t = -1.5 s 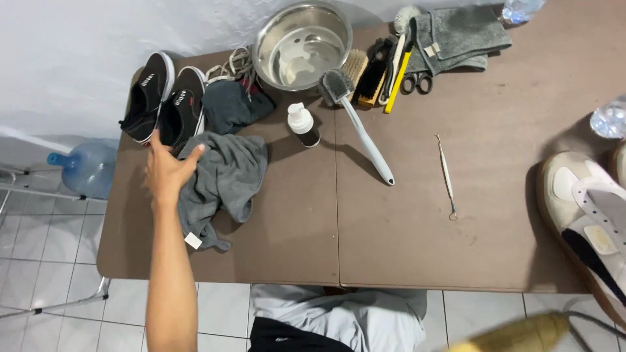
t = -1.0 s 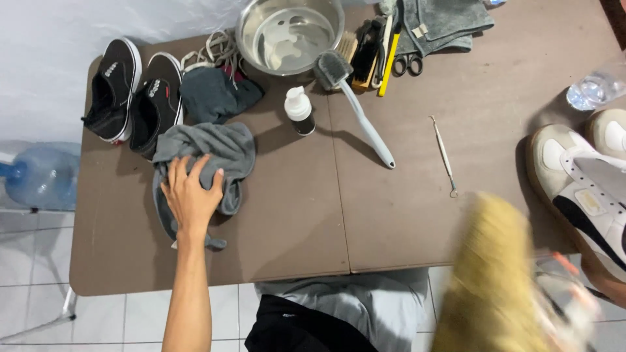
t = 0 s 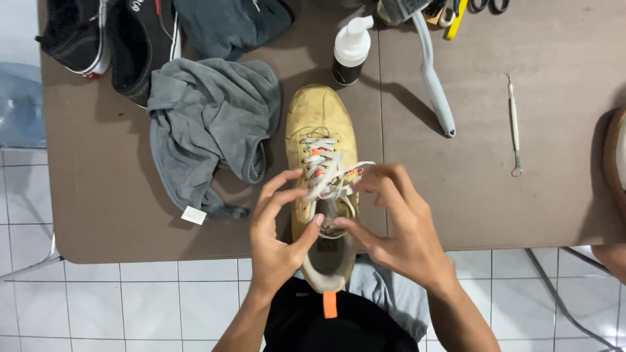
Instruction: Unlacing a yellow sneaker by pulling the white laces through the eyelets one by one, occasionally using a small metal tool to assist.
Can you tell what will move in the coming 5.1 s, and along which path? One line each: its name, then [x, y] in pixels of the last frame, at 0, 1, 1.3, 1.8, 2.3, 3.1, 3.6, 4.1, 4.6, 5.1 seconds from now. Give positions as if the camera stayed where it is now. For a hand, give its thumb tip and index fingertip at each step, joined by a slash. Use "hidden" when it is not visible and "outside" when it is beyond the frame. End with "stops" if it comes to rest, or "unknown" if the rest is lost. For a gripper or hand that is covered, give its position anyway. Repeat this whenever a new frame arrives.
yellow sneaker: [323, 186] [326, 204] [335, 202] [329, 196] [324, 195] [327, 198] [333, 199] [331, 194] stops
white shoelace: [328, 171] [321, 192] [329, 193] [326, 181] [315, 181] [329, 188] [333, 187] [327, 184] stops
left hand: [316, 214]/[306, 194] [265, 211]/[286, 226] [268, 207]/[304, 197] [317, 213]/[302, 168] [303, 212]/[257, 179] [301, 215]/[329, 201] [322, 222]/[330, 216] [326, 234]/[327, 212] [332, 230]/[324, 211] [324, 221]/[323, 216]
right hand: [338, 220]/[366, 202] [341, 226]/[350, 201] [373, 232]/[378, 238] [378, 194]/[376, 161] [331, 216]/[332, 188] [384, 207]/[391, 205] [380, 199]/[379, 185] [335, 237]/[356, 208] [346, 232]/[349, 208] [343, 238]/[350, 209]

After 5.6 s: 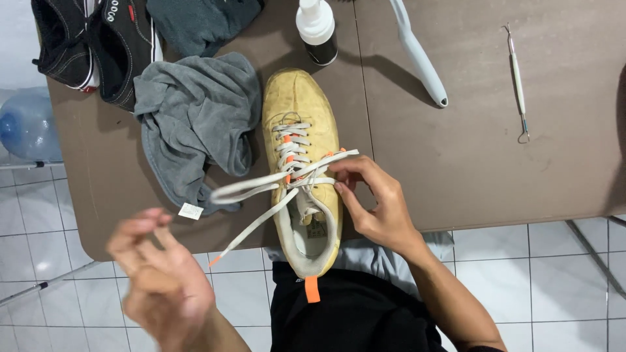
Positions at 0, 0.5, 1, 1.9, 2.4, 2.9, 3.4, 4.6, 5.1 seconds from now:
yellow sneaker: [303, 171] [294, 176] [292, 172] [292, 178] [293, 175] [299, 175] [299, 176] [299, 184] [299, 184]
grey microfiber towel: [198, 119] [198, 119] [198, 119] [198, 119] [198, 119] [198, 119] [198, 119] outside outside
white shoelace: [293, 171] [289, 166] [284, 164] [323, 159] [285, 166] [290, 166] [277, 170] [271, 173] [271, 173]
left hand: [200, 294]/[194, 291] [304, 204]/[296, 200] [291, 212]/[287, 211] [315, 200]/[292, 176] [272, 233]/[284, 222] [263, 181]/[265, 190] [96, 205]/[119, 207] outside unknown
right hand: [337, 185]/[330, 172] [342, 183]/[339, 178] [322, 179]/[315, 177] [558, 79]/[551, 87] [310, 204]/[326, 175] [309, 191]/[308, 174] [323, 187]/[315, 179] [152, 182]/[134, 126] [5, 45]/outside

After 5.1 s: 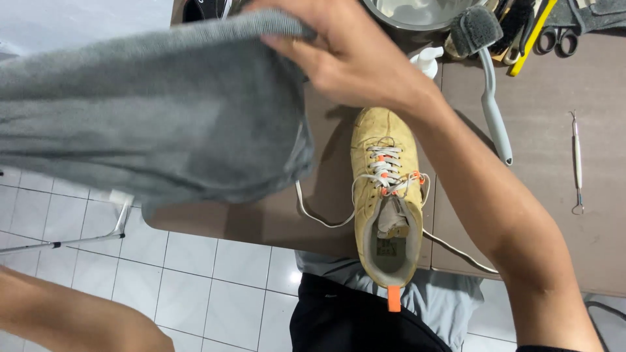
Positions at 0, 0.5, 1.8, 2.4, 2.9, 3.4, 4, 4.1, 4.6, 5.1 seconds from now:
grey microfiber towel: [166, 117] [196, 138] [263, 170] stops
right hand: [270, 43]/[245, 32] [275, 75]/[283, 80] [409, 218]/[400, 217] [402, 224]/[419, 248] [422, 234]/[455, 248] [432, 218]/[421, 220] [396, 202]/[396, 199] [396, 209]/[404, 212] [396, 236]/[413, 236] [392, 201]/[384, 186]

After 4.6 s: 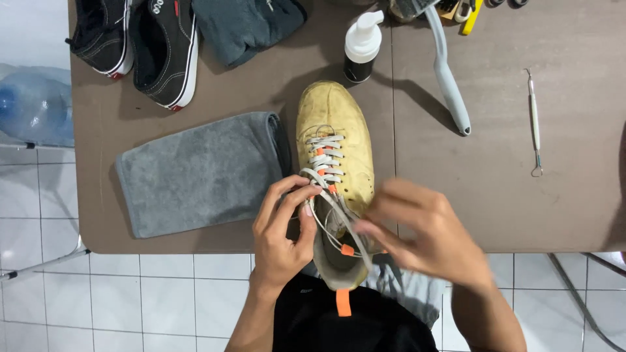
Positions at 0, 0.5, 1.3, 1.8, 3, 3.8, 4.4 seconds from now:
white shoelace: [328, 176] [330, 167] [328, 166] [326, 172] [348, 187] [338, 169] [333, 166]
left hand: [303, 205]/[316, 189] [318, 200]/[328, 187] [320, 203]/[318, 175] [331, 209]/[281, 227] [331, 188]/[328, 173] [314, 174]/[317, 177] [320, 171]/[318, 181]
right hand: [350, 238]/[369, 233] [346, 193]/[336, 179] [342, 200]/[337, 203] [346, 201]/[337, 199] [421, 201]/[412, 188] [401, 183]/[413, 161] [352, 210]/[356, 194]

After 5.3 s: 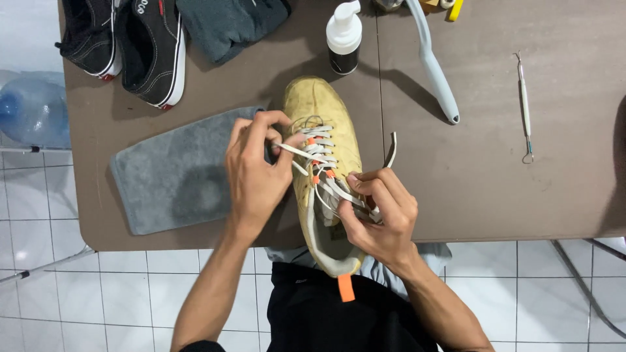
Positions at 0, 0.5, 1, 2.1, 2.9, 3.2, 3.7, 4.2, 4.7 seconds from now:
yellow sneaker: [326, 176] [324, 178] [326, 175] [328, 167] [331, 169] stops
white shoelace: [315, 153] [312, 157] [315, 159] [318, 157] [321, 156] [315, 149] [328, 146] [322, 151] [318, 157]
left hand: [294, 137]/[291, 127] [291, 136]/[300, 151] [302, 178]/[300, 176] [307, 168]/[308, 172] [287, 162]/[291, 162] [242, 124]/[239, 127] [303, 160]/[262, 117] [306, 165]/[303, 172] [272, 164]/[278, 164]
right hand: [349, 190]/[351, 191] [350, 191]/[351, 196] [342, 193]/[351, 193] outside/[271, 347] [345, 216]/[361, 202] [355, 217]/[362, 217] [362, 222]/[365, 216] [363, 206]/[362, 194] [350, 215]/[354, 200]

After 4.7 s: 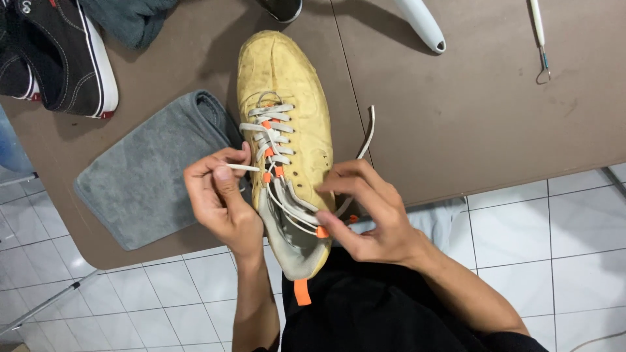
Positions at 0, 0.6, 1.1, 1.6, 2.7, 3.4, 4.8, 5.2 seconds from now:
yellow sneaker: [288, 154] [285, 156] [286, 158] [328, 164] [368, 133] [342, 142] [286, 177] [289, 172]
white shoelace: [271, 145] [261, 151] [262, 140] [267, 118] [303, 98] [285, 109] [273, 163] [279, 162]
left hand: [215, 168]/[225, 165] [98, 152]/[111, 148] [116, 158]/[95, 132] [293, 199]/[255, 153] [305, 220]/[268, 156] [304, 216]/[264, 155] [218, 128]/[210, 101] [206, 114]/[210, 113]
right hand: [319, 209]/[319, 191] [309, 211]/[319, 192] [321, 194]/[329, 180] [368, 157]/[369, 129] [419, 142]/[415, 128] [413, 156]/[406, 137] [356, 216]/[349, 200] [352, 224]/[345, 210]

